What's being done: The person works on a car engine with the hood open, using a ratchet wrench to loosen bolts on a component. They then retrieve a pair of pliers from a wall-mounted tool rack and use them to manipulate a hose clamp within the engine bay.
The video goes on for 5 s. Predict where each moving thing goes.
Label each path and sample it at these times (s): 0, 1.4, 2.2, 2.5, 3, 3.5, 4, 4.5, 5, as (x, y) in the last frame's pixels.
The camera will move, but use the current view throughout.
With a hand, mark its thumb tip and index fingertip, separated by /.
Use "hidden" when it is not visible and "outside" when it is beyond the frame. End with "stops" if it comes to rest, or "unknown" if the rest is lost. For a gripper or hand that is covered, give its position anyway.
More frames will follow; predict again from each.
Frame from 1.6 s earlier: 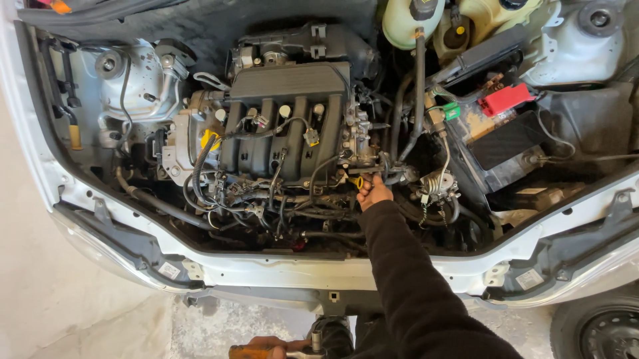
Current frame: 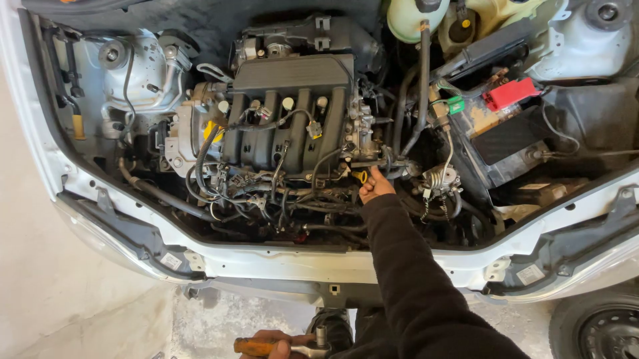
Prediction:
orange-handled ratchet wrench: hidden hidden hidden (290, 345) (285, 355) outside (286, 357) (288, 342) (285, 330)
small metal bolt: hidden (372, 174) (375, 187) (388, 186) hidden hidden hidden hidden hidden
right hand: (377, 166)/(374, 174) (376, 168)/(373, 175) (379, 179)/(375, 185) (396, 176)/(389, 188) (382, 168)/(383, 166) (392, 167)/(390, 160) (394, 179)/(391, 169) (408, 185)/(406, 173) (405, 194)/(418, 186)

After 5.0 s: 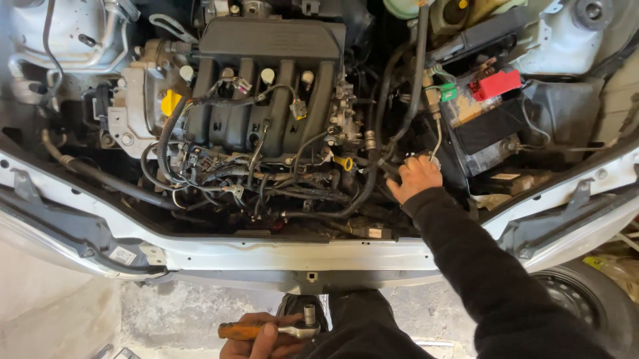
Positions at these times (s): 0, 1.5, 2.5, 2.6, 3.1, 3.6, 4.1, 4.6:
orange-handled ratchet wrench: (268, 331) (359, 171) (340, 174) (336, 182) (263, 210) (243, 235) (244, 257) (257, 222)
black metal bracket: hidden (371, 179) (363, 174) (360, 174) (298, 202) (282, 226) (284, 249) (298, 219)
left hand: (266, 319)/(270, 316) (374, 172)/(363, 179) (355, 181)/(346, 191) (352, 187)/(344, 194) (285, 212)/(284, 215) (267, 238)/(265, 243) (268, 260)/(266, 265) (280, 228)/(278, 233)
right hand: (389, 184)/(402, 176) (381, 201)/(392, 197) (370, 176)/(383, 165) (365, 181)/(376, 172) (364, 172)/(375, 163) (372, 174)/(377, 174) (335, 217)/(338, 206) (327, 205)/(336, 198)

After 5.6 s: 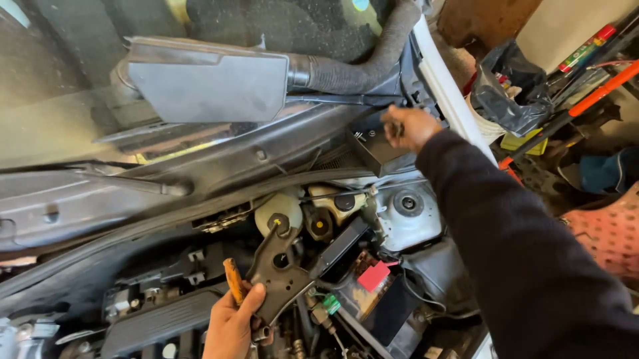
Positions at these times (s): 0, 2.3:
left hand: (257, 284)/(259, 291) (59, 316)/(50, 311)
right hand: (392, 110)/(382, 124) outside

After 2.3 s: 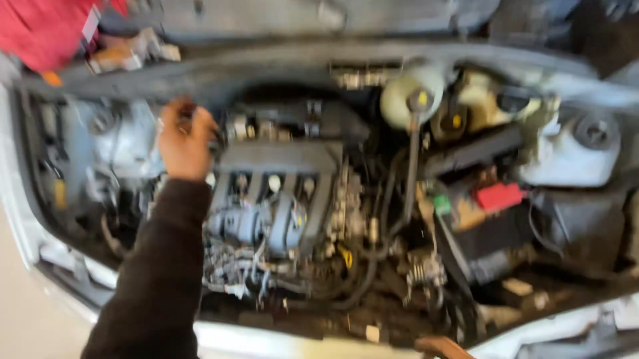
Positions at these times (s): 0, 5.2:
left hand: (203, 118)/(195, 110) outside

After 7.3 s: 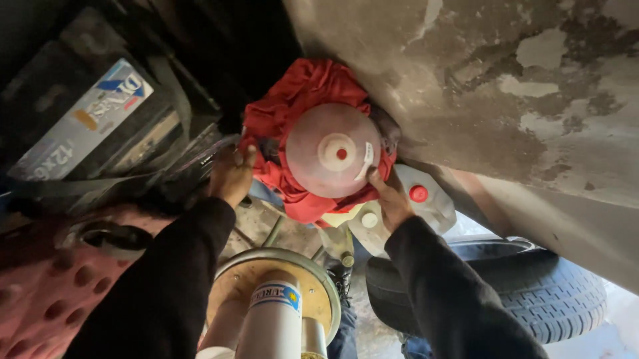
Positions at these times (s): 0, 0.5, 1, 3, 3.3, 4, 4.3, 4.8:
bundle of red and colored rags: (295, 150) (267, 158) (252, 177) (317, 202) stops
translucent plastic funnel: (333, 151) (288, 202) (249, 231) (313, 164) stops
spare tire on steel rim: (494, 291) (494, 291) (494, 291) (494, 291) (478, 306) (497, 324) stops
plastic jug with white cap: (369, 229) (369, 229) (369, 229) (369, 229) (369, 229) (393, 251) (398, 255) (376, 260)
plastic jug with red cap: (423, 201) (423, 201) (423, 201) (423, 201) (423, 201) (423, 201) (423, 201) (443, 250)
left hand: (256, 150)/(242, 144) (243, 191)/(234, 185) (238, 217)/(232, 212) unknown
right hand: (371, 169)/(381, 150) (337, 215)/(360, 181) (296, 245)/(343, 197) (440, 236)/(457, 230) (459, 297)/(475, 278) (509, 355)/(517, 342) (430, 238)/(441, 216) (449, 265)/(461, 259)

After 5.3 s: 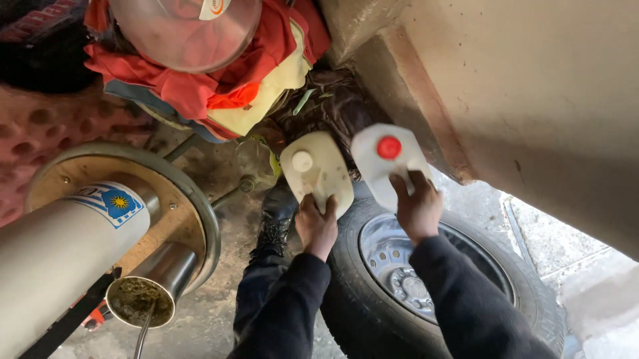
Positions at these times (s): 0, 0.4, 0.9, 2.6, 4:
spare tire on steel rim: (434, 284) (434, 284) (427, 313) hidden hidden
plastic jug with white cap: (316, 173) (306, 142) (300, 149) (300, 149) hidden
plastic jug with red cap: (390, 163) (356, 109) (355, 116) (355, 116) hidden
left hand: (333, 197)/(322, 199) (329, 174)/(309, 166) (369, 346)/(374, 291) unknown
right hand: (392, 177)/(403, 176) (375, 158)/(385, 131) unknown

